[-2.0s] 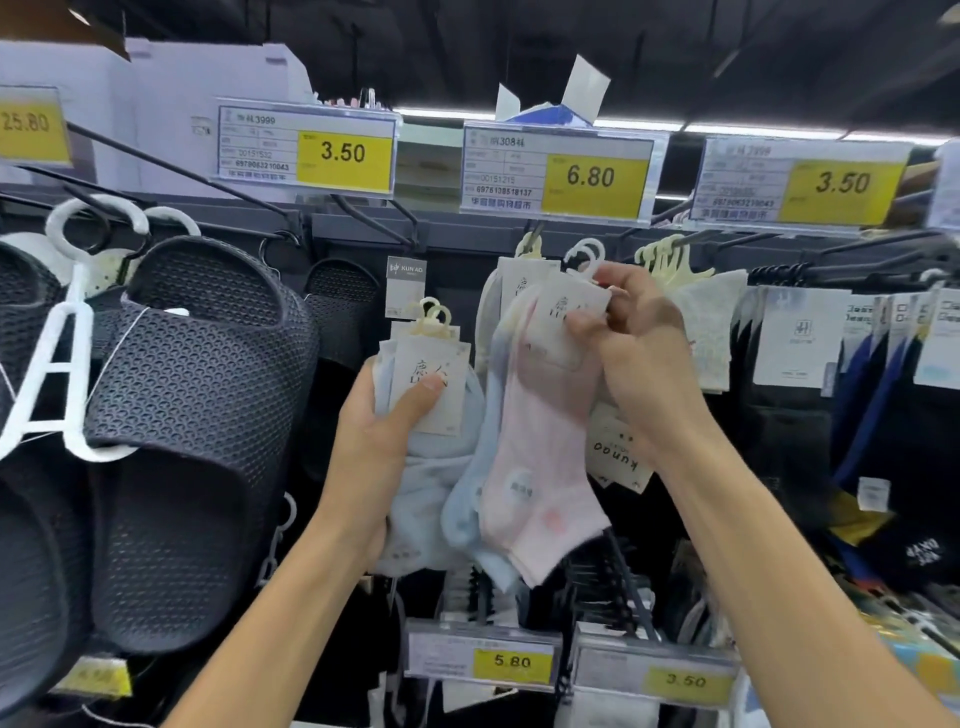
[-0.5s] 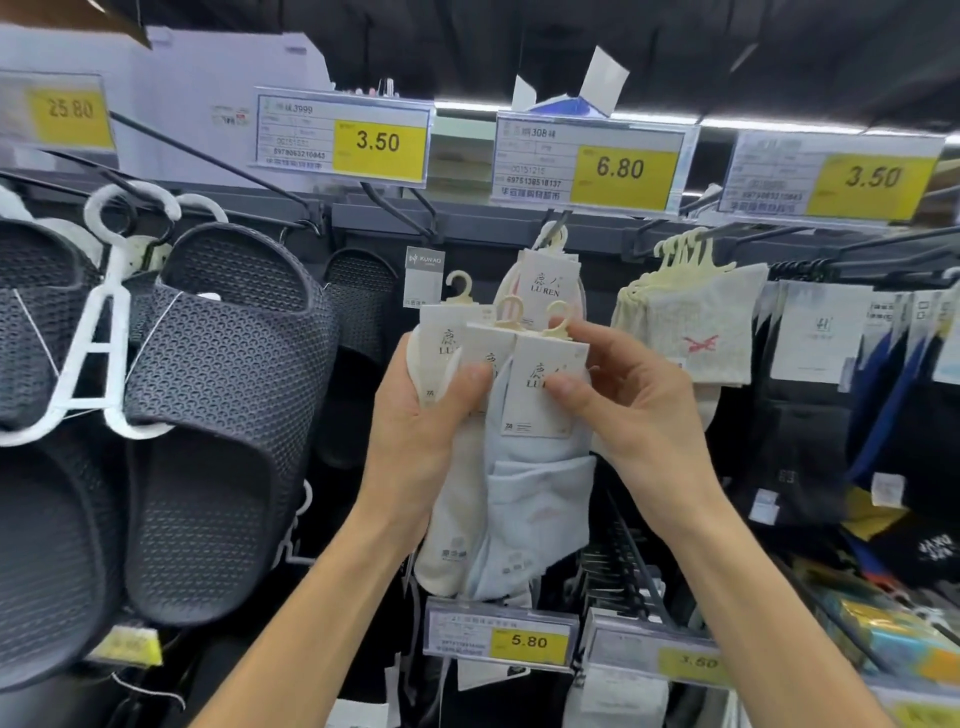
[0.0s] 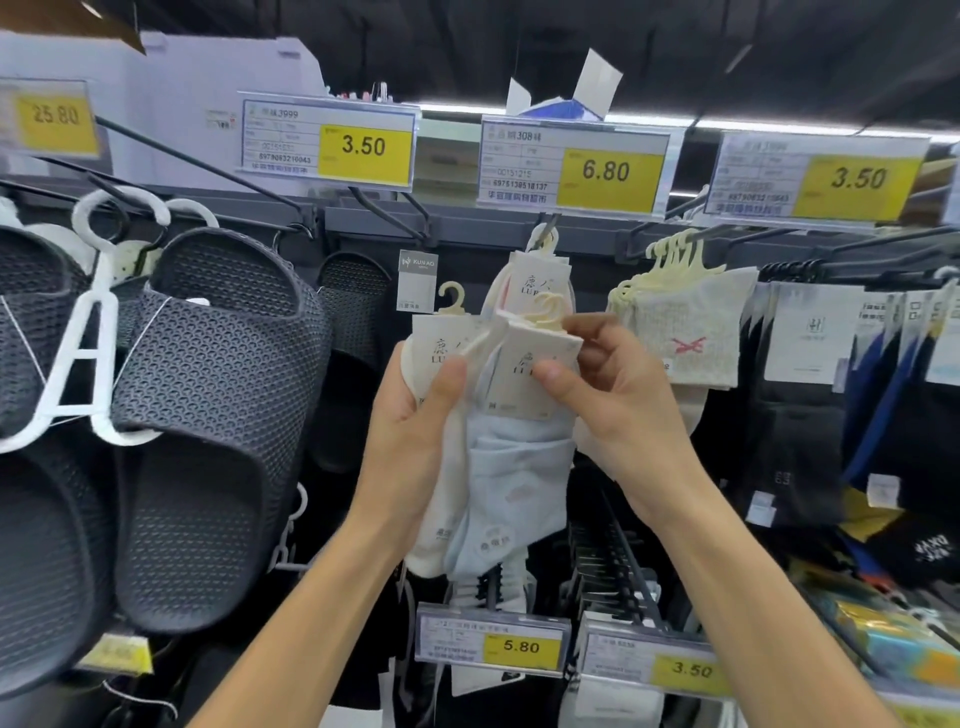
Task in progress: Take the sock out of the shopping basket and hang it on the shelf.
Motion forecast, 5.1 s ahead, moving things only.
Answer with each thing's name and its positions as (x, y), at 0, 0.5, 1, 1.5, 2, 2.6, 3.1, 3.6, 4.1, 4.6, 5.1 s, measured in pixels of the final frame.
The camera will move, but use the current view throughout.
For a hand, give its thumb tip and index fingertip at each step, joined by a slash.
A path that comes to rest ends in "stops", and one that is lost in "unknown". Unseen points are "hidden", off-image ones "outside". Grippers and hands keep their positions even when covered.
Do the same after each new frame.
light blue socks: (518, 450) (543, 369) (535, 363) (528, 281) (528, 281) hidden hidden hidden hidden hidden hidden
cream socks: (439, 443) (438, 429) (438, 447) (499, 444) (530, 367) hidden hidden hidden hidden hidden hidden
left hand: (459, 355)/(466, 339) (428, 356)/(437, 341) (430, 356)/(440, 340) (483, 382)/(494, 368) (502, 507)/(504, 495) outside unknown
right hand: (532, 363)/(549, 330) (554, 260)/(562, 210) (543, 281)/(560, 217) (518, 340)/(511, 296) (558, 265)/(559, 213) outside unknown

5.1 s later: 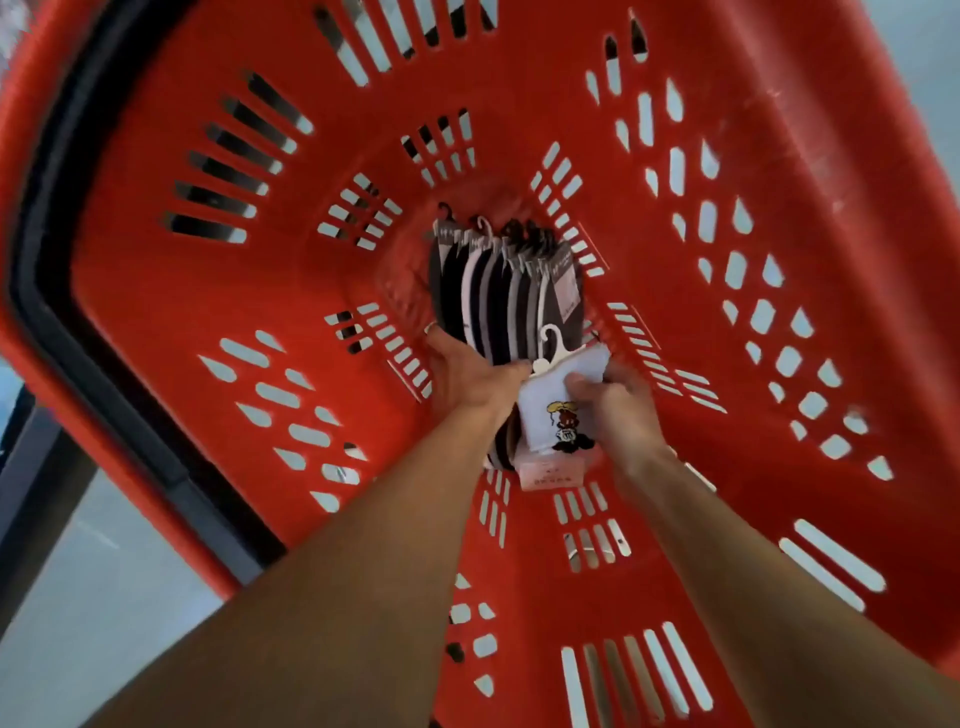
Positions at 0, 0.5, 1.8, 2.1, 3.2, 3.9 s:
light blue cartoon socks: (558, 413) (566, 442) hidden hidden hidden hidden
dark grey and white no-show socks: (561, 308) (545, 321) hidden hidden hidden hidden
left hand: (529, 355)/(434, 329) (556, 360)/(470, 364) unknown
right hand: (566, 381)/(564, 364) (563, 395)/(553, 397) unknown

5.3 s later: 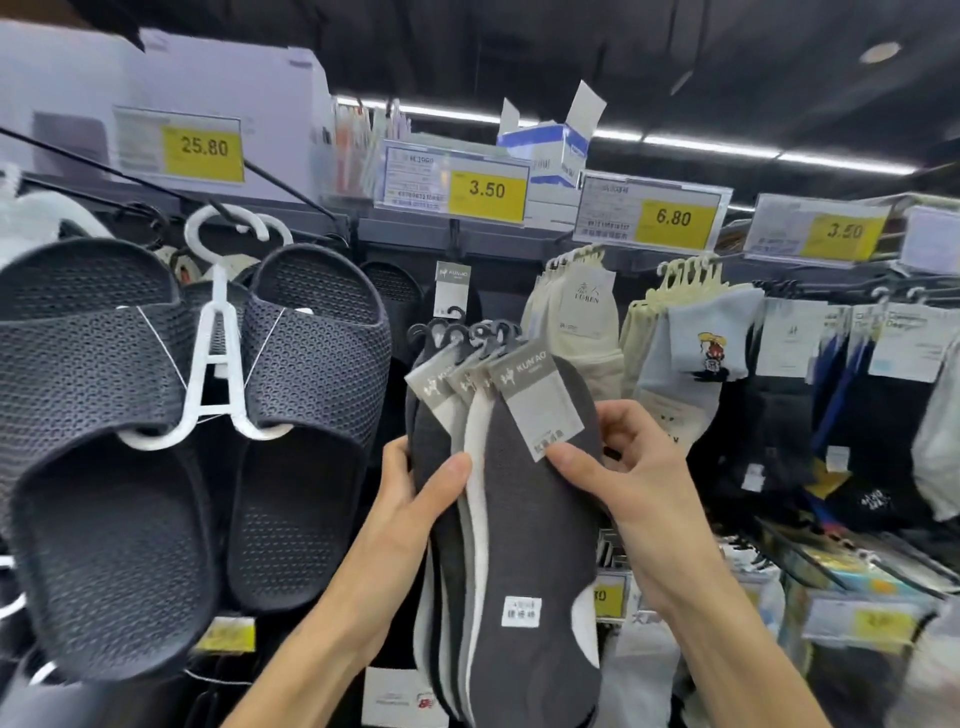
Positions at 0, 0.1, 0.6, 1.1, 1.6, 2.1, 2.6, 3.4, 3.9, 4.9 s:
dark grey and white no-show socks: (537, 533) (541, 529) (528, 516) (524, 377) (478, 297) (459, 301) (440, 298) (440, 298) (440, 298) hidden
grey and charcoal no-show socks: (450, 503) (449, 500) (432, 491) (425, 525) (434, 531) (451, 535) (454, 546) (504, 542) (513, 469) (467, 325)
light grey and navy no-show socks: hidden hidden hidden hidden hidden hidden hidden (423, 552) (395, 533) (375, 548)
left hand: (472, 469)/(460, 435) (475, 461)/(458, 425) (445, 457)/(410, 416) (395, 470)/(382, 413) (413, 472)/(402, 425) (428, 477)/(416, 429) (442, 472)/(413, 429) (446, 455)/(434, 427) (396, 456)/(360, 410) (376, 462)/(346, 421)
right hand: (538, 450)/(566, 424) (551, 447)/(572, 421) (540, 431)/(541, 391) (534, 305)/(552, 251) (492, 296)/(507, 251) (471, 322)/(494, 279) (482, 437)/(501, 369) (506, 437)/(517, 402) (546, 337)/(545, 327) (479, 296)/(485, 255)

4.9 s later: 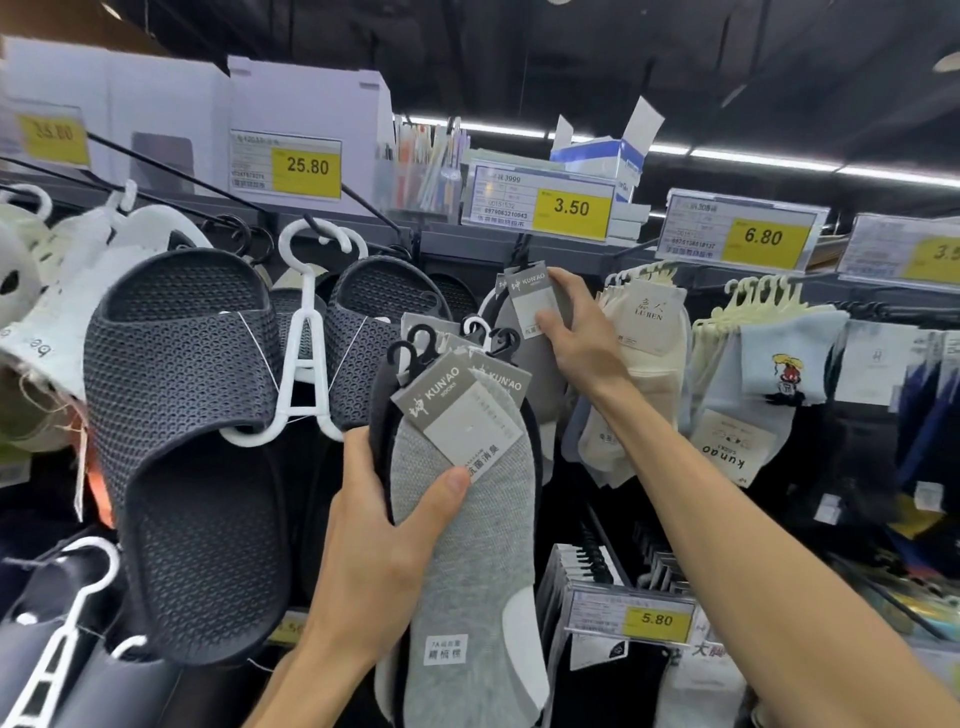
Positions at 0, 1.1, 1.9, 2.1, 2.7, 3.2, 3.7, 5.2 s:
grey and charcoal no-show socks: (533, 338) (538, 301) (538, 301) (538, 301) hidden hidden hidden hidden
light grey and navy no-show socks: (468, 555) (550, 555) (548, 527) (564, 493) (554, 329) (532, 309) (529, 288) hidden
navy and grey no-show socks: hidden hidden (477, 521) (475, 515) (491, 535) (489, 544) (538, 537) (544, 325)
navy and white no-show socks: hidden hidden (409, 401) (378, 396) (391, 408) (387, 412) (435, 383) (489, 543)
dark grey no-show socks: hidden hidden (385, 364) (353, 352) (368, 370) (365, 367) (409, 367) (406, 383)
left hand: (464, 470)/(432, 428) (456, 449)/(474, 440) (464, 434)/(423, 394) (432, 422)/(389, 381) (448, 440)/(408, 399) (446, 440)/(407, 391) (446, 425)/(452, 392) (459, 441)/(441, 408)
right hand: (542, 309)/(550, 269) (553, 460)/(572, 401) (580, 434)/(587, 387) (603, 388)/(610, 347) (558, 309)/(574, 260) (534, 332)/(548, 272) (554, 418)/(566, 363) (536, 308)/(550, 254)

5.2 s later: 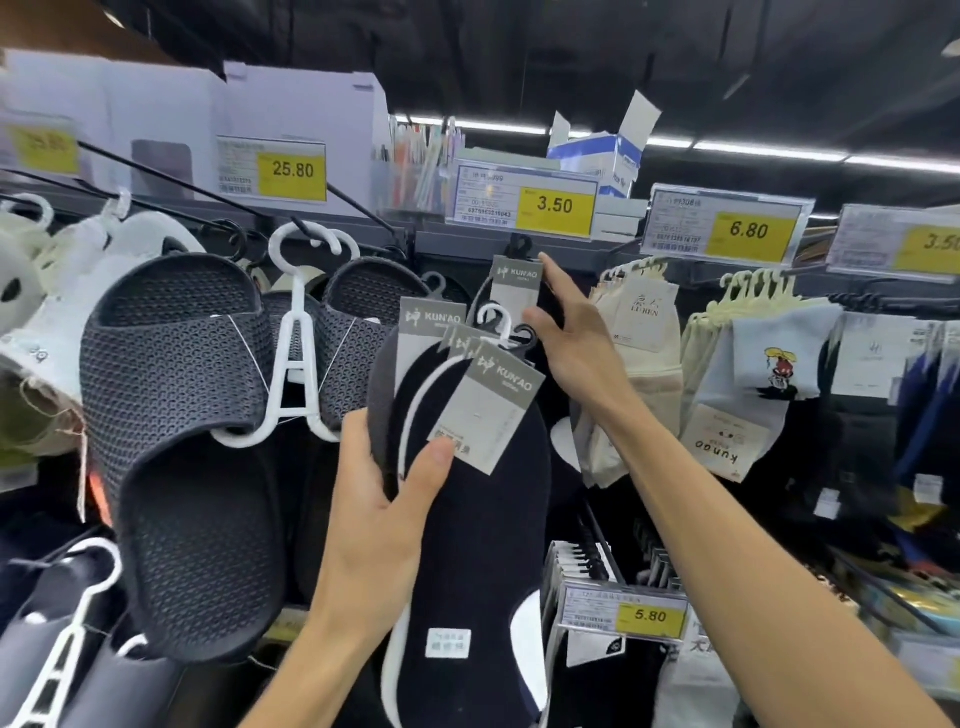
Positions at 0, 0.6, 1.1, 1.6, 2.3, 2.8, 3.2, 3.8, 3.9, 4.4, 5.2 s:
navy and grey no-show socks: (533, 323) (506, 305) (506, 305) (506, 305) (506, 305) hidden hidden hidden hidden hidden hidden
navy and white no-show socks: (473, 540) (474, 539) (521, 533) (526, 529) (582, 429) (522, 345) (513, 326) (508, 306) (508, 306) (508, 306) hidden
black no-show socks: hidden hidden (446, 408) (441, 403) (442, 534) (448, 545) (446, 541) (482, 534) (489, 532) (505, 517) (529, 389)
dark grey no-show socks: (390, 383) (396, 378) (412, 386) (401, 381) (347, 396) (367, 407) (371, 405) (409, 403) (407, 401) (417, 432) (434, 486)
left hand: (443, 440)/(426, 407) (451, 433)/(427, 394) (443, 428)/(444, 396) (453, 423)/(435, 381) (399, 438)/(370, 388) (409, 453)/(382, 401) (411, 449)/(388, 399) (433, 431)/(430, 400) (430, 427)/(432, 400) (427, 422)/(433, 398) (409, 435)/(417, 400)
right hand: (528, 307)/(541, 251) (554, 362)/(539, 340) (556, 429)/(564, 378) (554, 425)/(561, 368) (584, 321)/(593, 264) (511, 301)/(522, 238) (519, 334)/(544, 263) (511, 424)/(530, 357) (523, 423)/(542, 355) (546, 403)/(558, 334) (523, 300)/(537, 230)

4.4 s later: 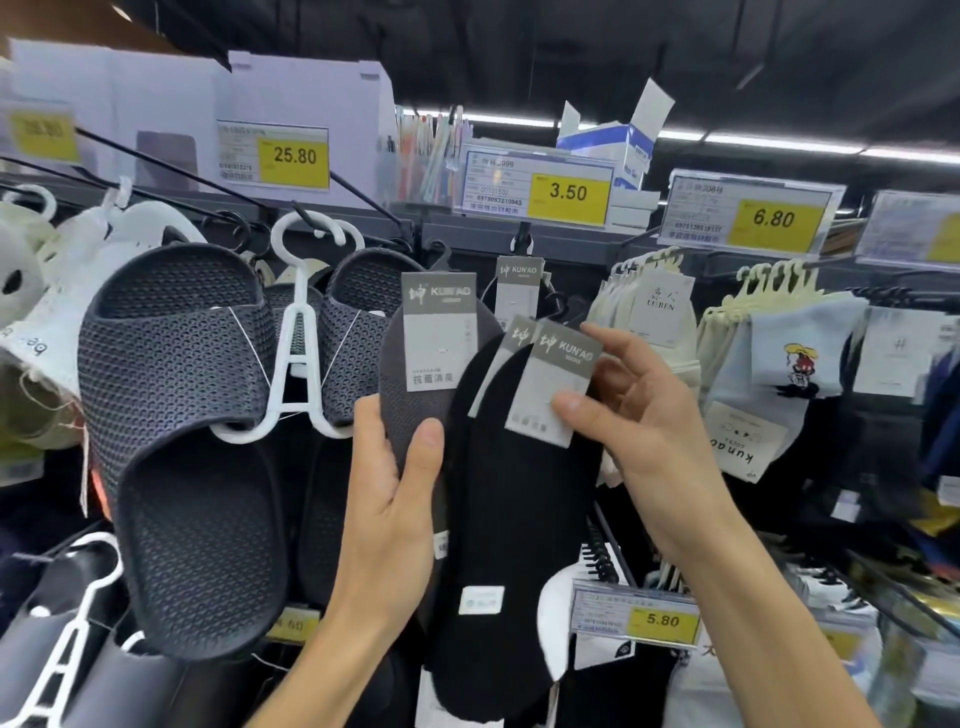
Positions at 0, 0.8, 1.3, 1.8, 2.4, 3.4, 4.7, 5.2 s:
black no-show socks: (513, 518) (538, 385) (530, 349) (530, 349) hidden hidden hidden hidden
dark grey no-show socks: (423, 428) (440, 483) (457, 482) (544, 422) (524, 382) (514, 389) (490, 377) (490, 377)
left hand: (432, 419)/(439, 394) (414, 432)/(422, 396) (431, 429)/(442, 408) (464, 418)/(462, 388) (469, 329)/(442, 317) (452, 315)/(512, 322) unknown
right hand: (558, 400)/(570, 327) (533, 292)/(547, 220) (553, 312)/(561, 258) (575, 324)/(590, 269) (539, 309)/(547, 249) (529, 326)/(549, 317) unknown

